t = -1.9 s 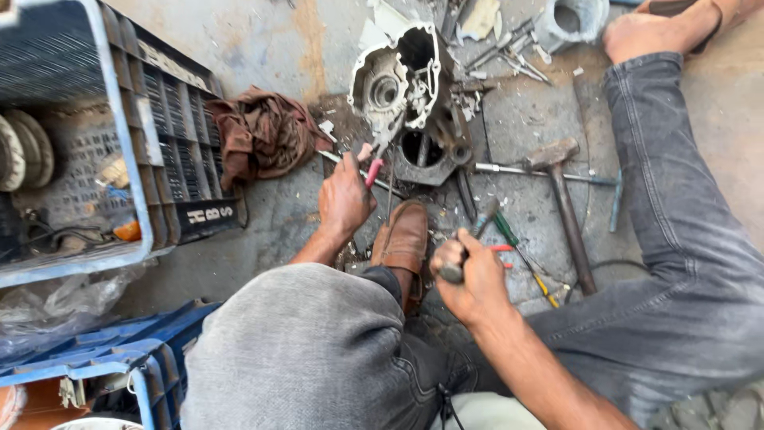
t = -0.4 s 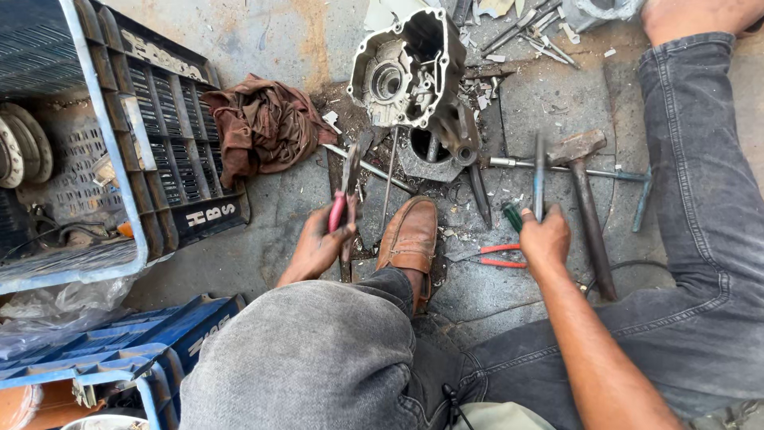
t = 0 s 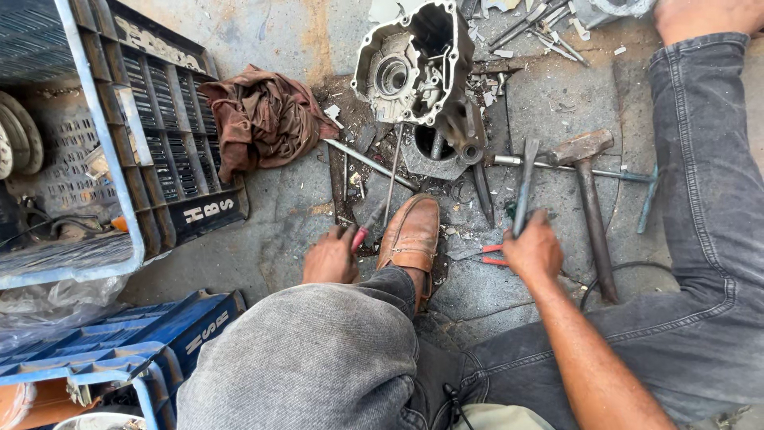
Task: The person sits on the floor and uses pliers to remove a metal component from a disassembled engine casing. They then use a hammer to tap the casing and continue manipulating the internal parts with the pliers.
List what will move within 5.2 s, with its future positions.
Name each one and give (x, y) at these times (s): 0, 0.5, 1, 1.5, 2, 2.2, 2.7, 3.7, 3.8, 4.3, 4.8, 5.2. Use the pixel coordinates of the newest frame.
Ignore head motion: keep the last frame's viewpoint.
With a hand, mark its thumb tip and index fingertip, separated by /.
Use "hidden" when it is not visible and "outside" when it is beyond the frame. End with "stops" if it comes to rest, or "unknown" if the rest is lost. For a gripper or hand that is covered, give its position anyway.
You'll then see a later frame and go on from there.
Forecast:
steel chisel: (523, 197) (505, 219) (497, 238) (493, 236) (490, 238) (489, 234) (488, 230) (500, 231) stops
aluminium engine casing with long stud: (409, 64) (409, 64) (411, 71) (442, 60) (466, 72) (470, 78) (480, 80) (480, 80) (480, 80) (480, 80) (483, 79) (486, 75)
left hand: (350, 259)/(351, 228) (373, 253)/(359, 225) (399, 186)/(403, 189) (448, 183)/(445, 184) (484, 202)/(471, 194) (477, 216)/(468, 206) (464, 221)/(457, 206) (443, 209)/(438, 198) (439, 205)/(436, 195) (403, 142)/(390, 135) (447, 78)/(409, 41) (442, 80)/(407, 44)
right hand: (506, 233)/(532, 220) (484, 263)/(505, 249) (482, 277)/(494, 265) (480, 275)/(493, 263) (476, 276)/(493, 261) (478, 274)/(492, 261) (475, 272)/(487, 263) (481, 272)/(493, 260) (482, 271)/(492, 259) (485, 277)/(499, 266) (491, 254)/(513, 249) (490, 252)/(510, 249)

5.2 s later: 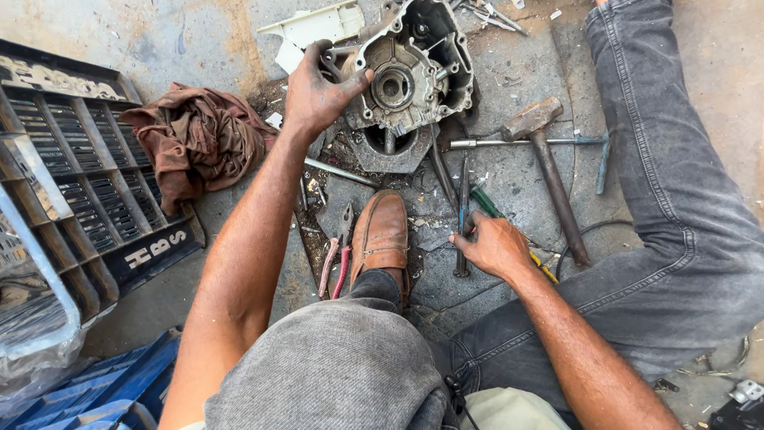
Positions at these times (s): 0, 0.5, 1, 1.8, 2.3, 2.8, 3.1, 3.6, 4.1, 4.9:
pliers with red and pink handles: (340, 246) (340, 246) (340, 246) (346, 249) (334, 232) (425, 195) (431, 183) (431, 178) (431, 184) (439, 164)
left hand: (369, 79)/(327, 47) (365, 81)/(319, 49) (368, 86)/(319, 52) (354, 241)/(330, 232) (340, 222)/(327, 219) (396, 162)/(405, 142) (364, 104)/(360, 84) (413, 157)/(395, 134) (428, 188)/(425, 163) (428, 164)/(428, 135)
right hand: (453, 241)/(472, 233) (451, 241)/(469, 233) (450, 241)/(468, 234) (443, 242)/(465, 231) (402, 256)/(414, 222) (398, 241)/(390, 232) (413, 226)/(397, 208) (412, 218)/(412, 180) (409, 229)/(405, 217) (418, 193)/(403, 184)

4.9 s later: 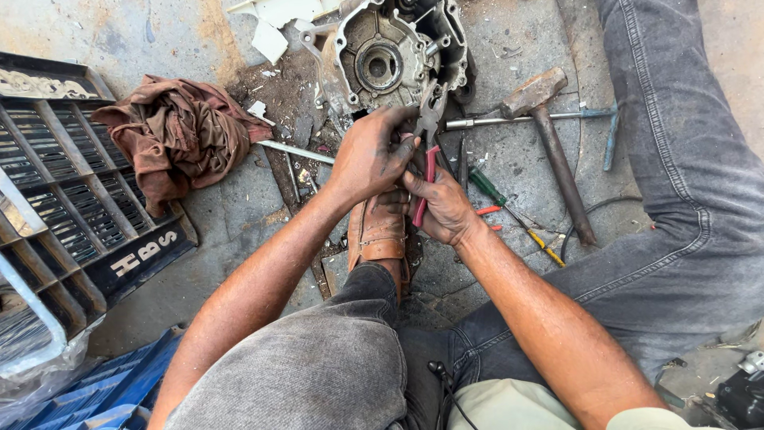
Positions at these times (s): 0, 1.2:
pliers with red and pink handles: (426, 143) (413, 135)
left hand: (416, 144)/(414, 111) (375, 96)/(368, 45)
right hand: (407, 175)/(391, 165) (397, 162)/(380, 160)

